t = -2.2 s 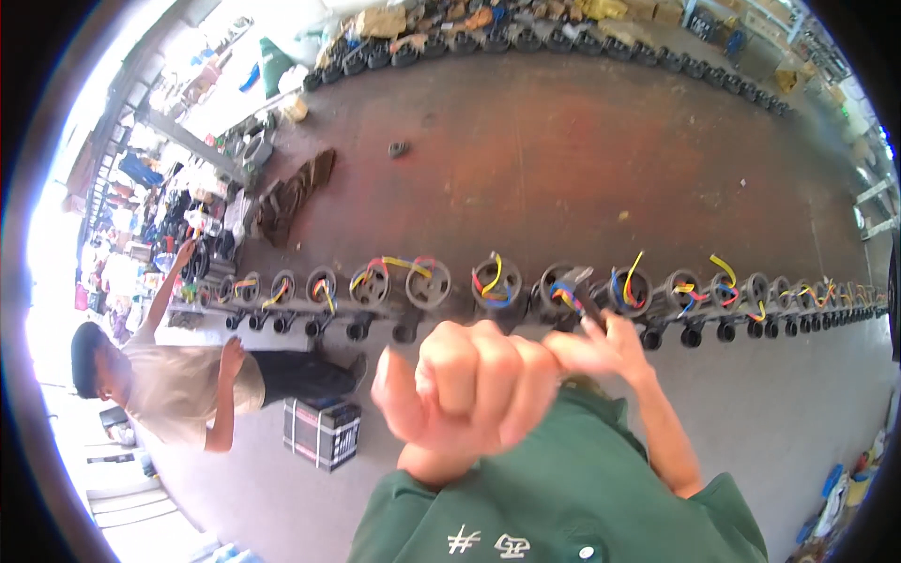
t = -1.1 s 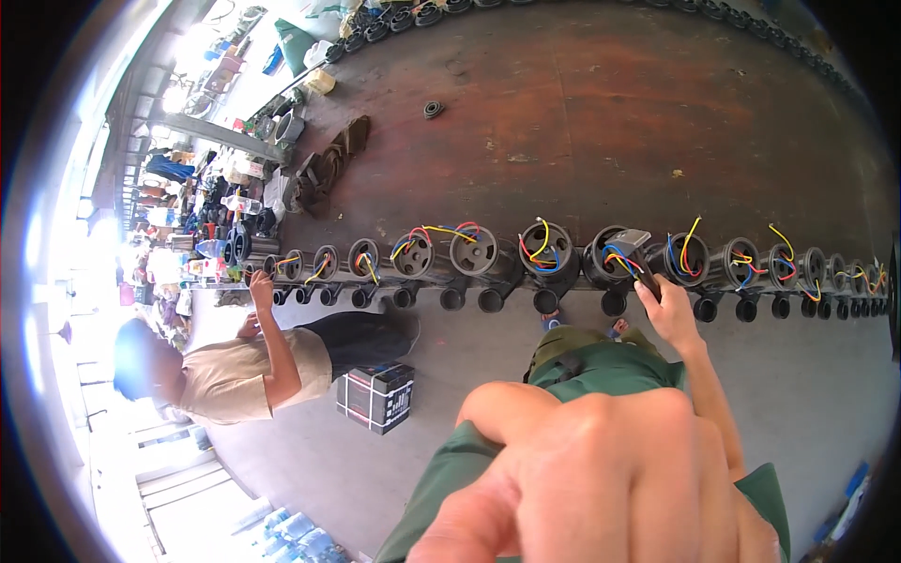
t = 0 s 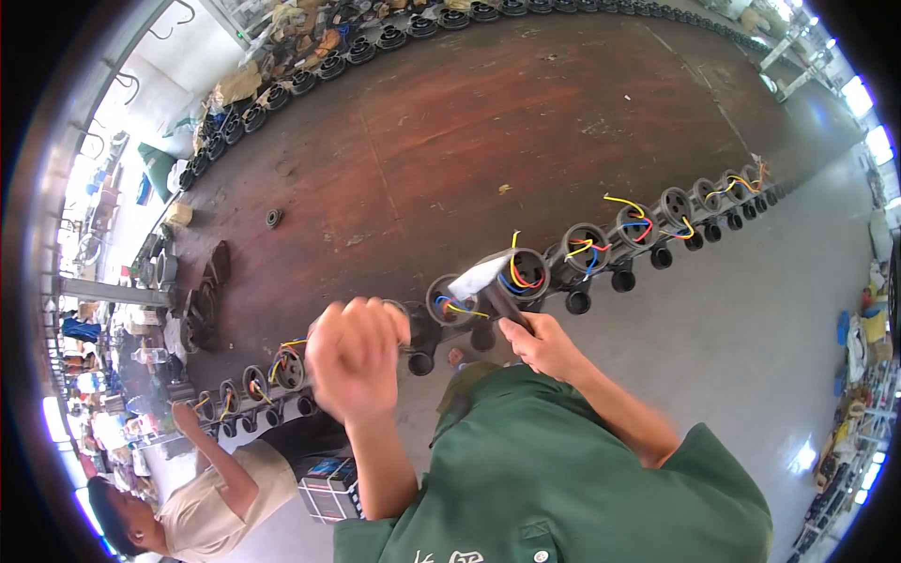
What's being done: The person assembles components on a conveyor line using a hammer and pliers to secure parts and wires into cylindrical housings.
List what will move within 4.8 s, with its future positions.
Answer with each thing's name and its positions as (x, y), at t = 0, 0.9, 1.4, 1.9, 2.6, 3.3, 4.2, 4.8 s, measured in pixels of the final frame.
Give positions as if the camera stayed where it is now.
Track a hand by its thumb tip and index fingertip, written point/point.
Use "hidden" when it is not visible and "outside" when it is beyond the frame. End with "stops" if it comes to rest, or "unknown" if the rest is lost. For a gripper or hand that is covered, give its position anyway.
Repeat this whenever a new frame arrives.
hammer with dark handle: (491, 289) (552, 276) (549, 272) (552, 277) (552, 255) (559, 275) (559, 278) (558, 256)
red, yellow and blue wire bundle: (521, 272) (533, 284) (531, 295) (539, 296) (540, 287) (545, 296) (546, 300) (524, 293)
left hand: (330, 319)/(370, 355) (521, 296)/(509, 291) (538, 306)/(524, 330) (545, 296)/(540, 328) (547, 294)/(543, 319) (549, 292)/(549, 317) (558, 298)/(556, 325) (527, 307)/(506, 309)
right hand: (507, 325)/(511, 341) (561, 312)/(568, 321) (557, 308)/(571, 320) (561, 305)/(574, 316) (567, 291)/(582, 307) (563, 301)/(575, 320) (566, 304)/(571, 329) (581, 295)/(583, 312)

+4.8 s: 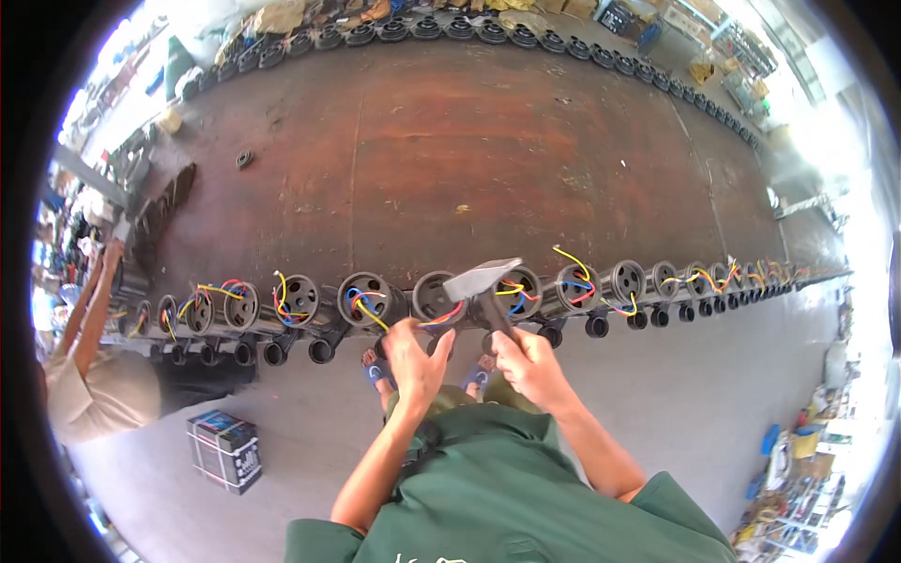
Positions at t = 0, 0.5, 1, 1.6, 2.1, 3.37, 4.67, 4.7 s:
hammer with dark handle: (487, 291) (593, 295) (549, 290) (565, 290) (566, 291) (547, 288) (521, 305) (524, 305)
red, yellow and blue wire bundle: (517, 294) (508, 273) (500, 255) (509, 257) (508, 257) (493, 262) (469, 265) (470, 266)
left hand: (442, 332)/(419, 327) (521, 279)/(507, 286) (507, 257)/(488, 262) (514, 250)/(499, 253) (513, 248)/(499, 255) (495, 243)/(478, 255) (456, 240)/(433, 255) (458, 240)/(435, 254)
right hand: (497, 338)/(495, 355) (583, 337)/(579, 350) (550, 326)/(556, 340) (558, 327)/(562, 342) (553, 330)/(557, 348) (552, 324)/(554, 343) (532, 329)/(534, 335) (534, 328)/(537, 335)

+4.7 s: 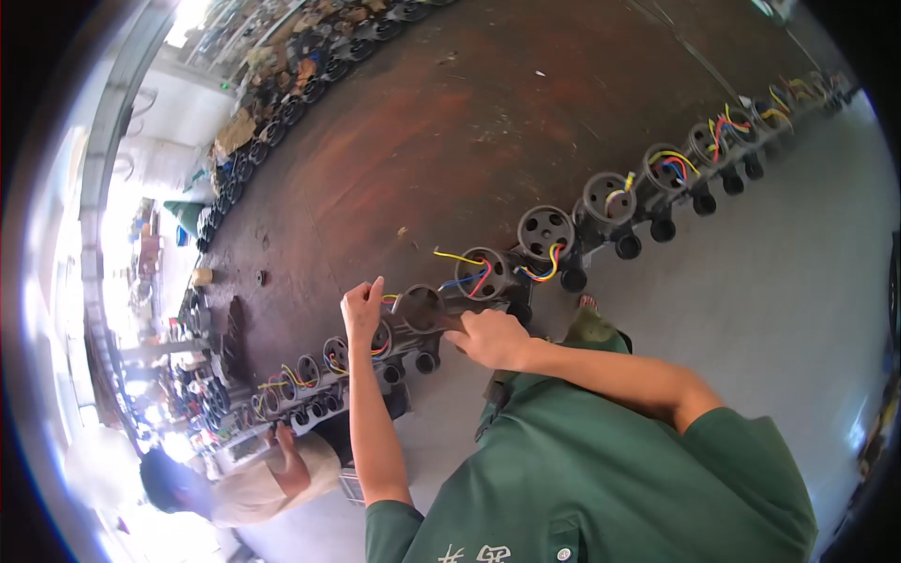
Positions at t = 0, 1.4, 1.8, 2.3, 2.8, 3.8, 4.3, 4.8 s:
hammer with dark handle: (436, 315) (513, 235) (504, 271) (511, 264) (505, 262) (492, 265) (580, 205) (569, 221)
red, yellow and blue wire bundle: (390, 300) (401, 317) stops
red, yellow and blue wire bundle: (472, 272) hidden (486, 240) (482, 238) (484, 233) (468, 245) (468, 276) (468, 276)
red, yellow and blue wire bundle: (545, 266) (545, 266) (545, 266) (545, 266) (545, 266) (545, 266) (555, 256) (580, 251)
left hand: (380, 279)/(374, 297) (496, 271)/(476, 257) (478, 229)/(474, 236) (475, 224)/(469, 235) (478, 223)/(474, 232) (459, 233)/(448, 249) (547, 271)/(529, 281) (598, 258)/(597, 267)
right hand: (449, 335)/(472, 332) (525, 291)/(539, 296) (523, 299)/(548, 301) (532, 289)/(556, 297) (529, 288)/(553, 304) (518, 291)/(543, 292) (601, 250)/(610, 250) (593, 247)/(611, 247)

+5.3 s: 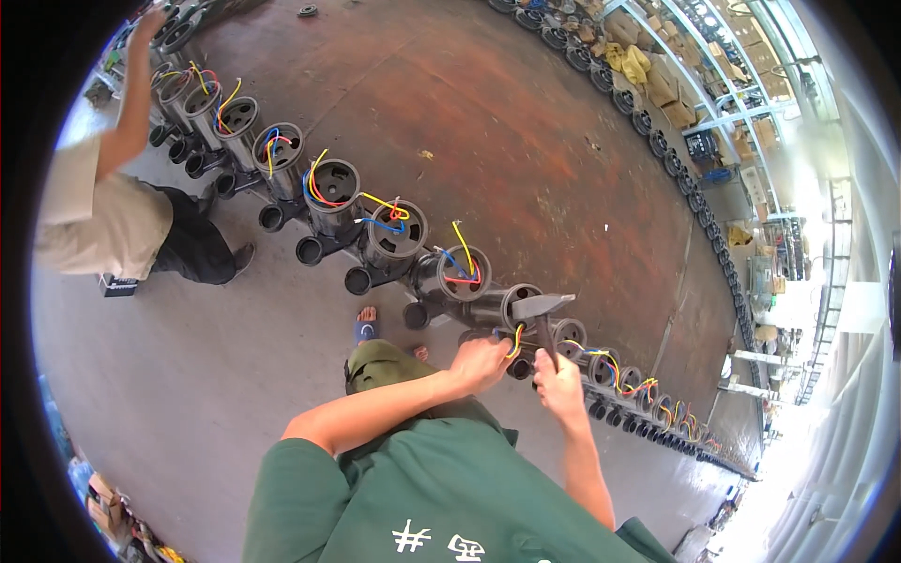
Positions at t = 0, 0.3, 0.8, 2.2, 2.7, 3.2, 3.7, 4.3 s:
hammer with dark handle: (543, 317) (549, 321) (550, 323) (549, 319) (537, 313) (621, 348) (613, 358) (574, 355)
red, yellow and blue wire bundle: (515, 342) (517, 342) (517, 344) (508, 340) (494, 329) (510, 324) (503, 325) (503, 325)
red, yellow and blue wire bundle: (574, 345) (574, 345) (574, 345) (574, 345) (574, 345) (574, 345) (563, 347) (553, 355)
left hand: (516, 358)/(501, 356) (509, 358)/(501, 352) (507, 354)/(501, 350) (520, 339)/(496, 357) (503, 329)/(497, 359) (525, 345)/(517, 327) (550, 329)/(546, 343) (523, 343)/(532, 360)
right hand: (543, 352)/(539, 369) (536, 353)/(535, 363) (536, 355)/(532, 373) (552, 350)/(538, 376) (533, 350)/(529, 360) (613, 383)/(595, 396) (602, 390)/(590, 401) (570, 379)/(565, 388)

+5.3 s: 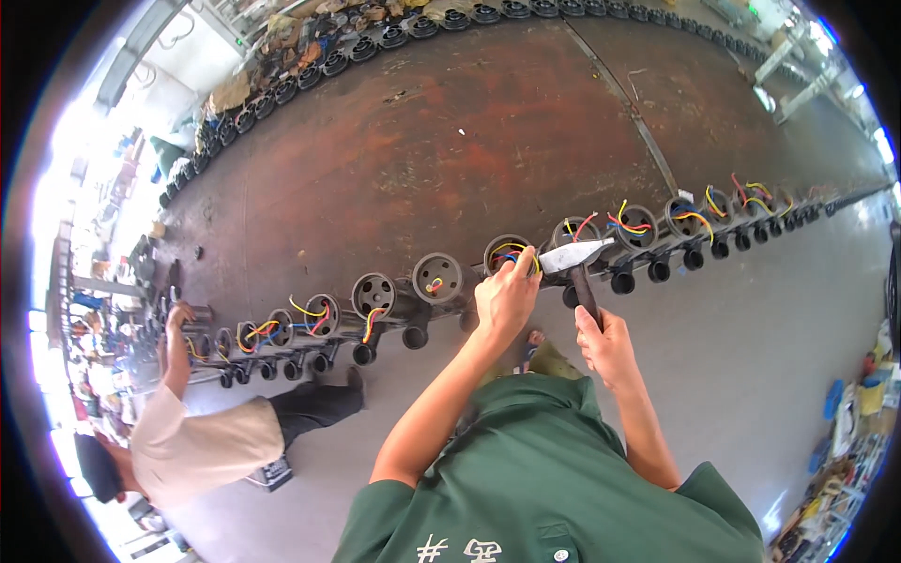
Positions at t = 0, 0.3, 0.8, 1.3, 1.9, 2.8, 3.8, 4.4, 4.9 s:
hammer with dark handle: (577, 267) (586, 270) (578, 229) (546, 249) (528, 241) (537, 231) (559, 232) (546, 263) (571, 224)
red, yellow and blue wire bundle: (518, 258) (508, 246) (517, 258) (480, 233) (486, 242) (498, 235) (505, 229) (488, 249) (524, 256)
left hand: (536, 276)/(529, 253) (503, 234)/(500, 232) (511, 265)/(528, 250) (487, 216)/(492, 230) (487, 220)/(496, 232) (491, 217)/(501, 225) (499, 206)/(505, 224) (472, 224)/(469, 223) (511, 260)/(501, 244)
right hand: (579, 309)/(584, 330) (583, 312)/(585, 334) (577, 276)/(583, 296) (557, 287)/(567, 306) (552, 279)/(564, 293) (554, 271)/(568, 291) (560, 278)/(570, 305) (548, 295)/(561, 314) (569, 276)/(574, 301)

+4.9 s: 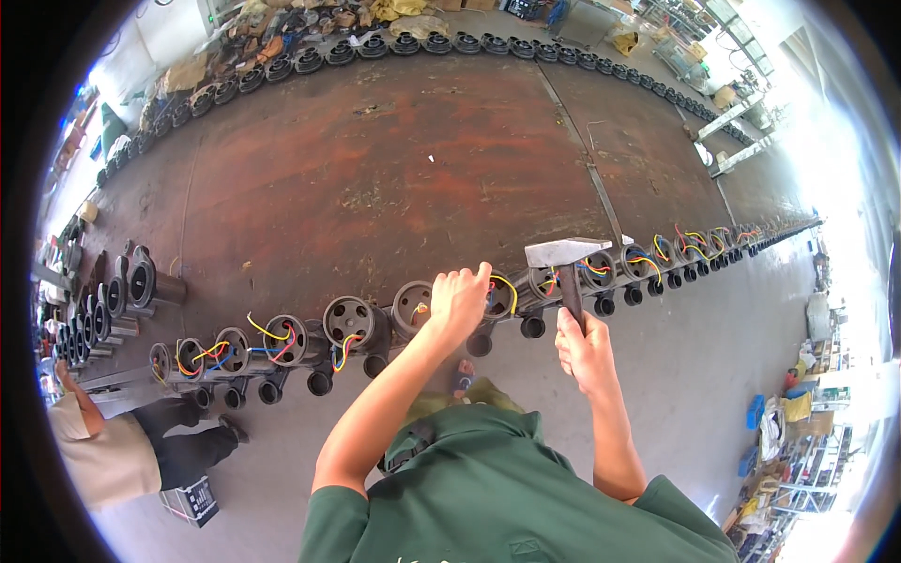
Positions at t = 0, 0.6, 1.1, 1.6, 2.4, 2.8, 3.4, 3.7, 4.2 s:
hammer with dark handle: (567, 266) (574, 270) (513, 303) (515, 296) (532, 295) (535, 281) (496, 290) (584, 267) (604, 257)
red, yellow and blue wire bundle: (503, 290) (499, 285) (474, 259) (474, 253) (492, 279) (487, 266) (460, 275) (495, 295) (495, 295)
red, yellow and blue wire bundle: (550, 281) (550, 281) (550, 281) (550, 281) (550, 281) (550, 281) (550, 281) (550, 281) (534, 267)
left hand: (487, 292)/(479, 276) (482, 298)/(500, 267) (482, 256)/(481, 259) (485, 254)/(485, 256) (492, 272)/(486, 275) (491, 260)/(489, 266) (470, 258)/(470, 267) (463, 318)/(447, 299) (540, 274)/(536, 281)
right hand: (563, 312)/(565, 333) (567, 315)/(568, 336) (519, 332)/(531, 342) (519, 326)/(526, 346) (525, 332)/(530, 347) (533, 321)/(537, 343) (512, 322)/(516, 332) (599, 302)/(595, 318) (614, 290)/(615, 308)

